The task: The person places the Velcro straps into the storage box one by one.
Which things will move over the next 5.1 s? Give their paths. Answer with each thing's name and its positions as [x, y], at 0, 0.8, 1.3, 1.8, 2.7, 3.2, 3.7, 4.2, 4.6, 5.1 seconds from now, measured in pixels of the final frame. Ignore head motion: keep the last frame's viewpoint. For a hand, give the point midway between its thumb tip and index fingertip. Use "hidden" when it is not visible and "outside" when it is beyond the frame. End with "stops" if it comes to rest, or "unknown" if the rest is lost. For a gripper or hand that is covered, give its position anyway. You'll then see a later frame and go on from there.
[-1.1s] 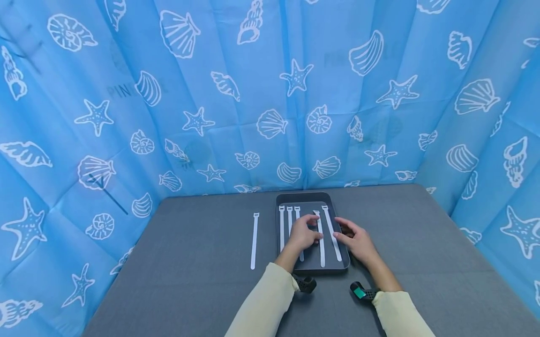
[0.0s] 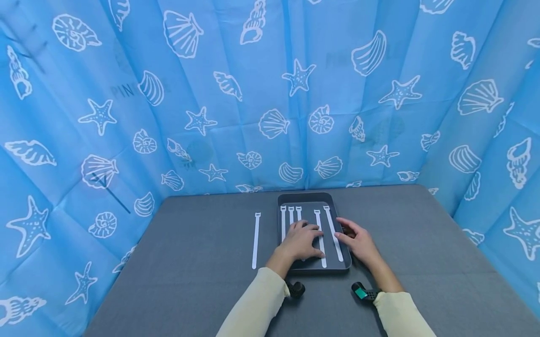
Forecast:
left hand: [331, 243] [334, 239] [336, 238] [328, 227] [289, 215] [267, 221] [265, 227] stops

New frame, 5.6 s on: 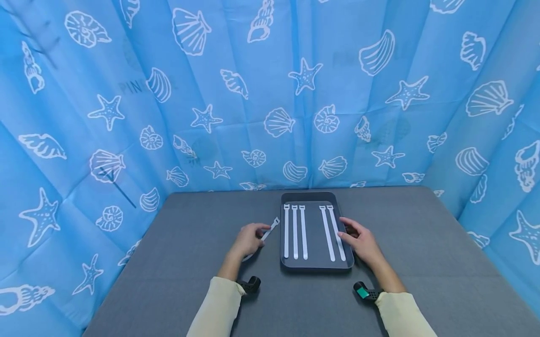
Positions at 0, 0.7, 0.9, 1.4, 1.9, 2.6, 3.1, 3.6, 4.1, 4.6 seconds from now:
white Velcro strap: [262, 241] [259, 240] [262, 234] [275, 226] [291, 222] [311, 227] [318, 236] stops
left hand: [273, 235] [273, 228] [274, 223] [285, 215] [299, 211] [317, 216] [322, 221] [324, 224] stops

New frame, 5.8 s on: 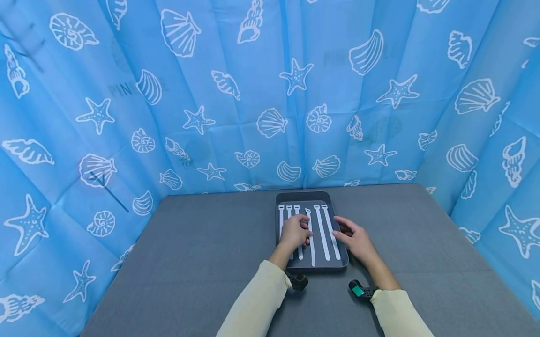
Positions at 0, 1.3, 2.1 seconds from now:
left hand: [316, 226] [321, 239] [320, 234]

